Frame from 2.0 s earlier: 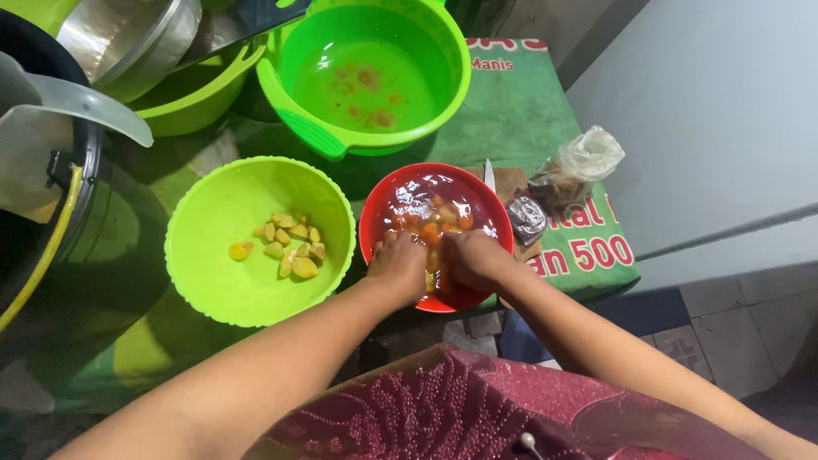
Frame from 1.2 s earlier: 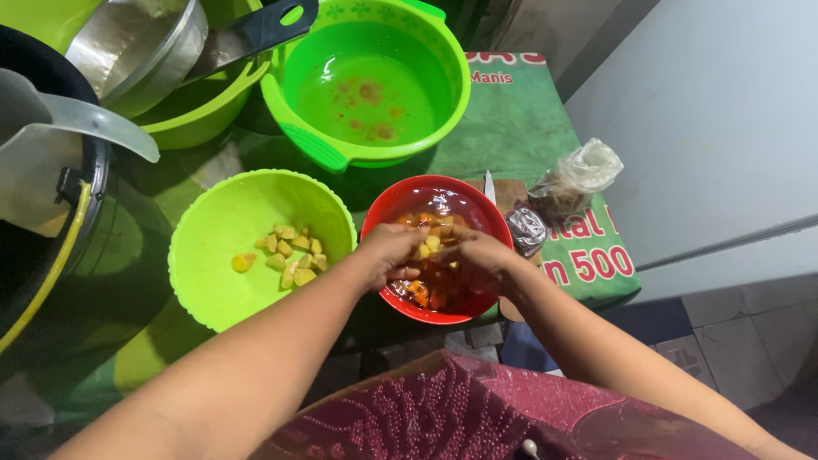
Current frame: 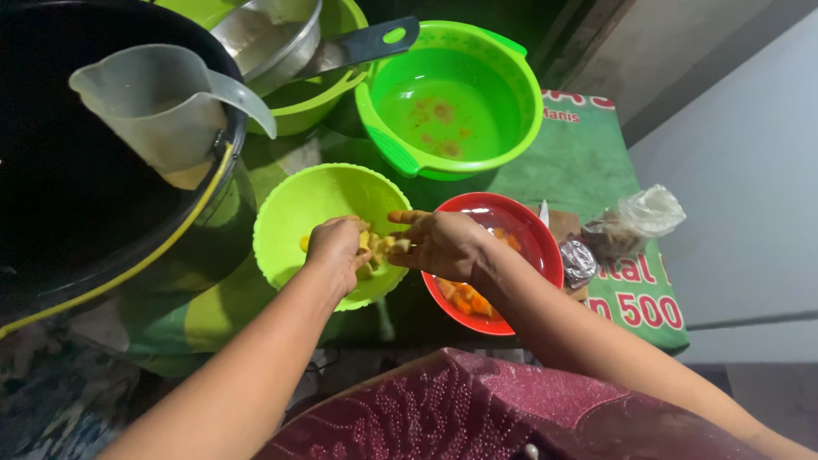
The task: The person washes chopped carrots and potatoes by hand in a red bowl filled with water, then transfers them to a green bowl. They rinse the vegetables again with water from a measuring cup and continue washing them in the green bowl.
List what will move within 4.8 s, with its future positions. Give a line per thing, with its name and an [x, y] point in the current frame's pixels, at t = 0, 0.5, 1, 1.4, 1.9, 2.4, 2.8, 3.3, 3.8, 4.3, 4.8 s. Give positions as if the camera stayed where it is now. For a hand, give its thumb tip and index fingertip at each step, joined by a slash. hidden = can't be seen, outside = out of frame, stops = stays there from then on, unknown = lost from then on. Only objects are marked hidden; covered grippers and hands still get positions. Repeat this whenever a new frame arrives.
chopped yellow potato pieces: [380, 244] [373, 247] [373, 247] [373, 247] [373, 247] [501, 268] [490, 269] [484, 269] [467, 244] [371, 244] [369, 254]
left hand: [360, 222]/[362, 217] [374, 220]/[376, 207] [459, 303]/[457, 291] [458, 295]/[464, 283] [475, 275]/[470, 260] [476, 266]/[480, 265] [457, 261]/[469, 244] [467, 262]/[473, 257] [460, 232]/[458, 226] [361, 233]/[362, 221] [359, 239]/[364, 221]
right hand: [410, 235]/[388, 219] [452, 226]/[435, 207] [474, 290]/[474, 281] [485, 281]/[491, 274] [500, 248]/[502, 244] [504, 257]/[493, 267] [503, 263]/[495, 254] [494, 269]/[483, 249] [483, 237]/[464, 224] [387, 245]/[374, 229] [406, 258]/[391, 245]

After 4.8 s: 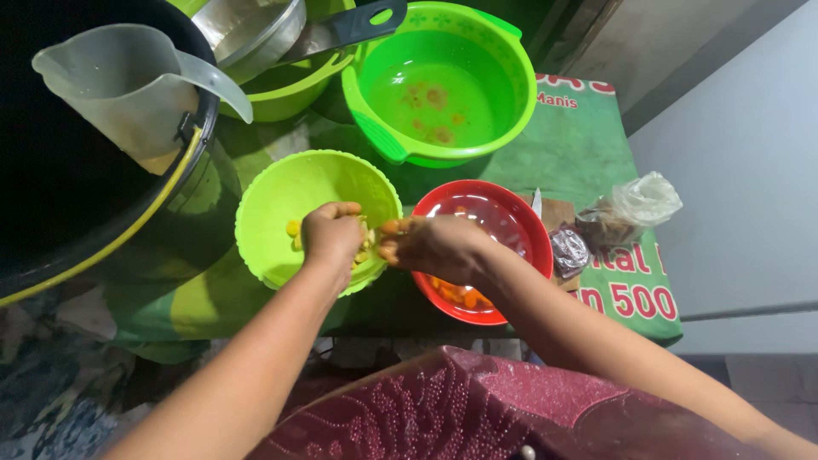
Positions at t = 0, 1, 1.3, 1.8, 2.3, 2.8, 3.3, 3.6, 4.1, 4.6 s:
chopped yellow potato pieces: [367, 240] [356, 236] [490, 253] [485, 257] [491, 244] [497, 249] [410, 241] [400, 246] [358, 238] [358, 238]
chopped orange carrot pieces: [460, 293] [460, 293] [460, 293] [460, 293] [460, 293] [460, 293] [460, 293] [460, 293] [460, 293] [495, 261]
left hand: [356, 226]/[361, 207] [472, 250]/[478, 236] [471, 231]/[474, 225] [474, 262]/[477, 245] [486, 249]/[486, 237] [491, 226]/[496, 231] [434, 169]/[437, 172] [434, 167]/[436, 172] [482, 260]/[485, 254] [476, 266]/[481, 256]
right hand: [404, 245]/[389, 232] [485, 253]/[485, 248] [507, 238]/[497, 237] [496, 264]/[482, 245] [497, 252]/[492, 246] [504, 229]/[499, 225] [420, 224]/[412, 213] [408, 232]/[395, 226] [522, 269]/[519, 266] [500, 268]/[504, 249]

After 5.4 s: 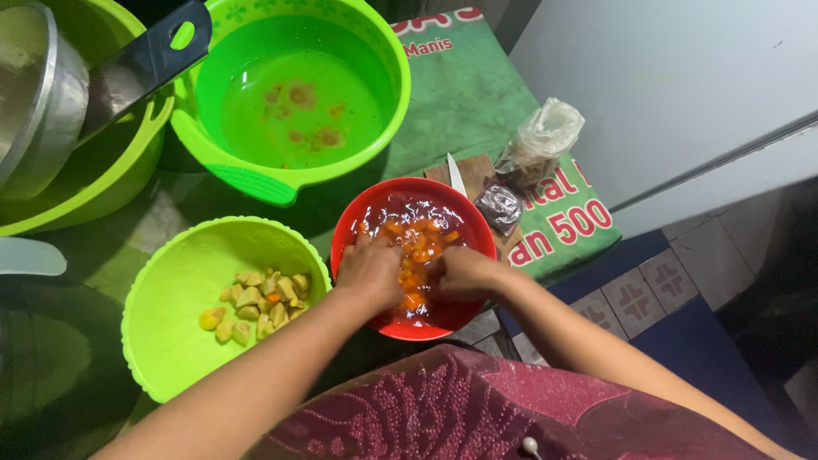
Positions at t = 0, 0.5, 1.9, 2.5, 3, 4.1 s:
chopped yellow potato pieces: [258, 304] [258, 304] [418, 255] [415, 256] [300, 274] [247, 303]
chopped orange carrot pieces: [417, 259] [414, 263] [401, 279] stops
left hand: [394, 285]/[398, 260] [387, 266]/[393, 254] [405, 255]/[401, 264] [390, 250]/[388, 255] [250, 281]/[254, 266] [299, 261]/[290, 256]
right hand: [437, 296]/[427, 286] [428, 257]/[419, 252] [431, 249]/[418, 239] [416, 243]/[406, 235] [289, 295]/[284, 280] [374, 242]/[364, 241]

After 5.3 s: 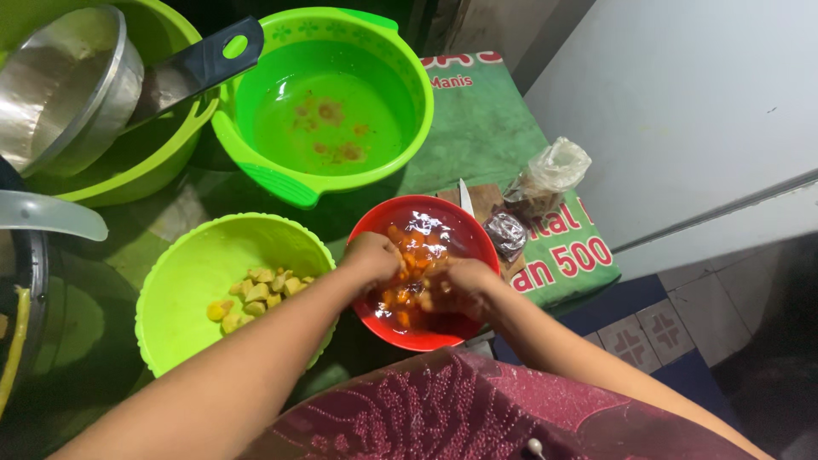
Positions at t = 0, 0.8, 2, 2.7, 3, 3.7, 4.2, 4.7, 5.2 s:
chopped yellow potato pieces: [259, 295] [259, 295] [259, 295] [259, 295] [259, 295] [258, 321] [235, 333] [257, 347] [199, 369]
chopped orange carrot pieces: [412, 272] [413, 269] [414, 283] [410, 267] [380, 300] [380, 300] [380, 300] [380, 300] [386, 295]
left hand: [394, 264]/[397, 265] [398, 281]/[396, 260] [403, 273]/[410, 265] [403, 275]/[399, 274] [351, 266]/[363, 250] [249, 362]/[215, 298] [233, 324]/[234, 283] [253, 322]/[256, 312] [385, 300]/[377, 254]
right hand: [434, 275]/[427, 276] [439, 287]/[431, 272] [431, 280]/[423, 277] [431, 273]/[428, 257] [381, 270]/[380, 255] [292, 345]/[271, 280] [255, 366]/[234, 349] [316, 312]/[294, 304] [424, 294]/[414, 243]

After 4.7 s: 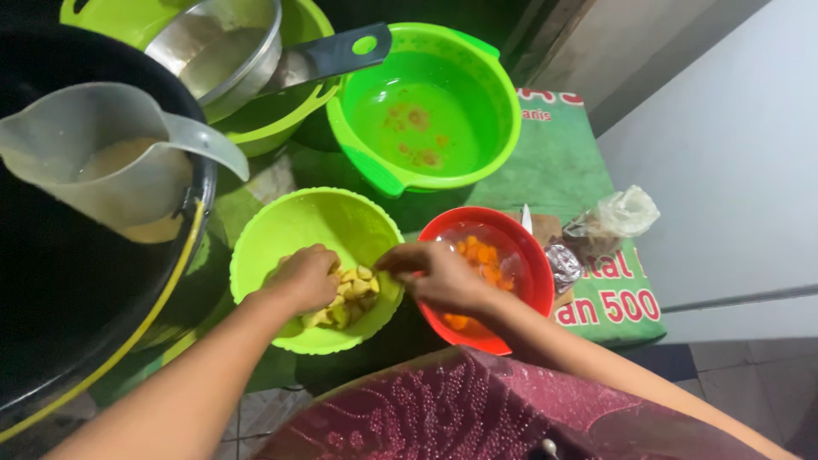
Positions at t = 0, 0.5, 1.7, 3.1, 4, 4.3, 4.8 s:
chopped orange carrot pieces: [479, 266] [473, 274] [463, 275] [462, 249] [349, 248] [347, 252] [329, 248]
left hand: [332, 278]/[332, 272] [451, 288]/[451, 246] [440, 289]/[431, 241] [450, 267]/[452, 240] [333, 237]/[341, 233] [327, 234]/[339, 230] [407, 230]/[412, 224]
right hand: [398, 279]/[380, 268] [483, 293]/[482, 247] [467, 289]/[465, 237] [468, 268]/[458, 239] [362, 241]/[356, 231] [379, 244]/[369, 226] [450, 233]/[446, 229]

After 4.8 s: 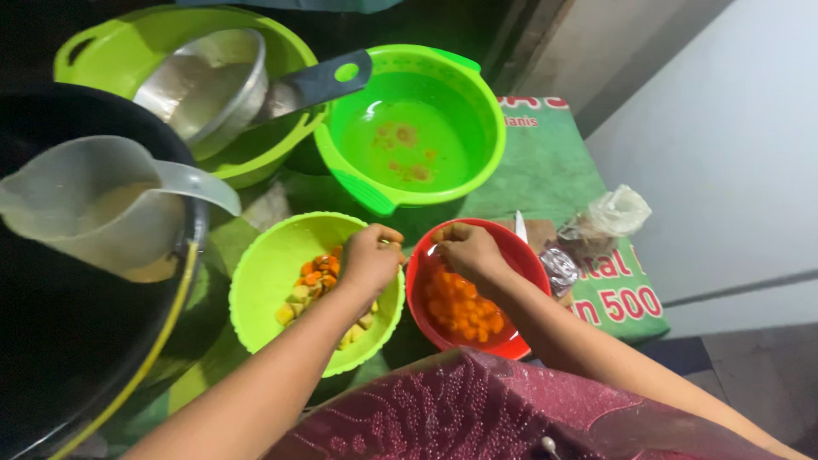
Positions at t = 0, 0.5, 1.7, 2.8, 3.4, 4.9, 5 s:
chopped orange carrot pieces: [321, 270] [321, 270] [321, 270] [462, 261] [365, 252] [315, 265] [315, 265]
left hand: [396, 247]/[400, 240] [448, 336]/[443, 267] [439, 334]/[446, 271] [459, 278]/[452, 256] [363, 273]/[352, 244] [454, 339]/[448, 294] [450, 345]/[444, 293]
right hand: [439, 246]/[435, 242] [468, 333]/[458, 268] [476, 337]/[464, 255] [466, 287]/[455, 259] [370, 286]/[355, 252] [460, 315]/[458, 294] [463, 327]/[458, 298]

